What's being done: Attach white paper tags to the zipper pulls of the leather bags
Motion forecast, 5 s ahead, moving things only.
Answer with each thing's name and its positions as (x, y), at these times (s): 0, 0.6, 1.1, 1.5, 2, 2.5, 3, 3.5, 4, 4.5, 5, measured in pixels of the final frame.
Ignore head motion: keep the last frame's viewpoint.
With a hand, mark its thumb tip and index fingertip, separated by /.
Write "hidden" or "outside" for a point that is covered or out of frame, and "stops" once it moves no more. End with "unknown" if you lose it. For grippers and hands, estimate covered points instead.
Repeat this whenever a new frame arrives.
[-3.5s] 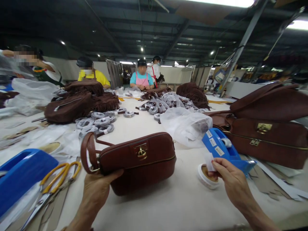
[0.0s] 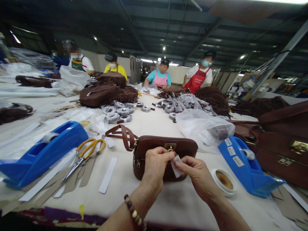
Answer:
small white paper sleeve: (177, 166) (176, 161) (174, 159) (172, 156) stops
left hand: (175, 152)/(173, 158) (168, 151)/(172, 156) (166, 155)/(172, 152) (170, 155)/(167, 157) (173, 152)/(172, 156) (172, 148)/(173, 151) (172, 151)/(172, 152) (172, 152)/(175, 150) (170, 153)/(176, 153) (171, 153)/(172, 150) (172, 153)/(170, 152)
right hand: (175, 162)/(179, 169) (175, 153)/(171, 152) (173, 149)/(173, 149) (174, 146)/(175, 148) (173, 148)/(173, 150) (174, 146)/(171, 150) (174, 148)/(175, 153) stops

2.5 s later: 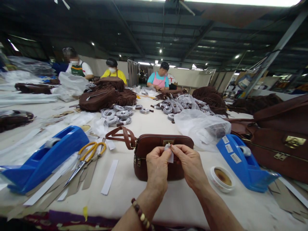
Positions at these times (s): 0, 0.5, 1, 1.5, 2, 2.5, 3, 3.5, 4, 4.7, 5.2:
piece of clear tape: hidden hidden hidden hidden hidden hidden hidden hidden hidden (265, 167) (281, 182)
left hand: (170, 147)/(171, 150) (170, 150)/(171, 151) (170, 151)/(174, 150) stops
right hand: (172, 145)/(170, 149) (172, 147)/(173, 152) (173, 149)/(173, 151) (173, 150)/(172, 152) (171, 148)/(170, 151) (173, 148)/(171, 152) (170, 149)/(171, 153) (183, 153)/(179, 152) (267, 157)/(265, 161) (269, 159)/(265, 161) (277, 187)/(277, 195)

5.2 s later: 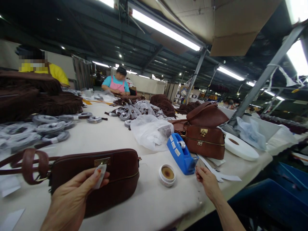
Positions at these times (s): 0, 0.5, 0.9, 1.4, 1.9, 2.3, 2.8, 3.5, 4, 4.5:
small white paper sleeve: (100, 176) (109, 172) (110, 170) (111, 172) (110, 173) (112, 170) (112, 173) (113, 170) (112, 174) (117, 174)
piece of clear tape: (197, 163) (144, 180) (96, 171) (97, 172) (97, 171) (103, 170) hidden hidden hidden hidden
left hand: (106, 171)/(102, 170) (102, 170)/(105, 170) (99, 171)/(104, 174) (100, 172)/(104, 171) (98, 175)/(97, 168) (102, 172)/(103, 174) (104, 176)/(102, 176) (107, 172)/(105, 172) (106, 174)/(103, 179) (106, 175)/(107, 176)
right hand: (196, 168)/(197, 173) (135, 191)/(137, 195) (97, 171)/(103, 177) (97, 167)/(107, 174) (98, 166)/(106, 173) (107, 168)/(108, 173) (108, 168)/(111, 165) (98, 169)/(110, 168) (99, 171)/(105, 175) (89, 182)/(95, 180)

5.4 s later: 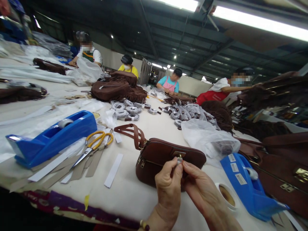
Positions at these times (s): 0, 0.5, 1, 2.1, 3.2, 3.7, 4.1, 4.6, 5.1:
small white paper sleeve: (180, 163) (178, 163) (187, 158) stops
small white paper sleeve: hidden hidden hidden hidden hidden (182, 193) (168, 199) (165, 202) (160, 201)
left hand: (179, 165)/(180, 160) (182, 171)/(185, 162) (144, 162)/(142, 149) unknown
right hand: (182, 164)/(180, 159) (182, 161)/(180, 158) (191, 176)/(200, 167) (225, 165)/(222, 168) (218, 152)/(218, 155) (188, 198)/(188, 201) (171, 198)/(171, 204) (165, 202)/(166, 210) (158, 205)/(159, 212)

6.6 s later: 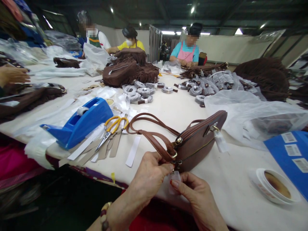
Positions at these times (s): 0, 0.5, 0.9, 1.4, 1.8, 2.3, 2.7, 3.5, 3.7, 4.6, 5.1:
small white paper sleeve: (175, 182) (174, 180) (174, 173) (173, 167) (175, 170) (174, 168) (175, 165) (175, 165) (175, 165) (174, 170) (175, 165)
left hand: (174, 167)/(174, 169) (173, 165)/(173, 168) (171, 164)/(172, 163) (169, 169)/(171, 170) (174, 165)/(174, 167) (172, 163)/(173, 168) (175, 165)/(178, 169) (175, 163)/(177, 170) (176, 163)/(177, 169) (176, 165)/(176, 172) (172, 165)/(176, 174)
right hand: (173, 180)/(176, 189) (172, 178)/(176, 186) (171, 174)/(170, 178) (173, 169)/(169, 170) (176, 168)/(173, 166) (176, 169)/(175, 168) (178, 167)/(178, 170) (177, 180)/(175, 168) (179, 179)/(174, 166) (180, 176)/(177, 177) (175, 168)/(176, 172)

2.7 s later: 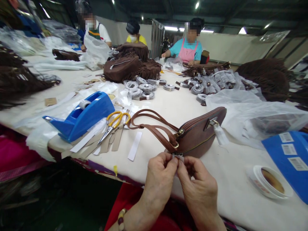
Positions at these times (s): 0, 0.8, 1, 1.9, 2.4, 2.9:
right hand: (180, 161)/(180, 164) (179, 174)/(178, 162) (181, 172)/(177, 160) (182, 169)/(179, 170) (178, 162)/(178, 166) (180, 164)/(178, 165)

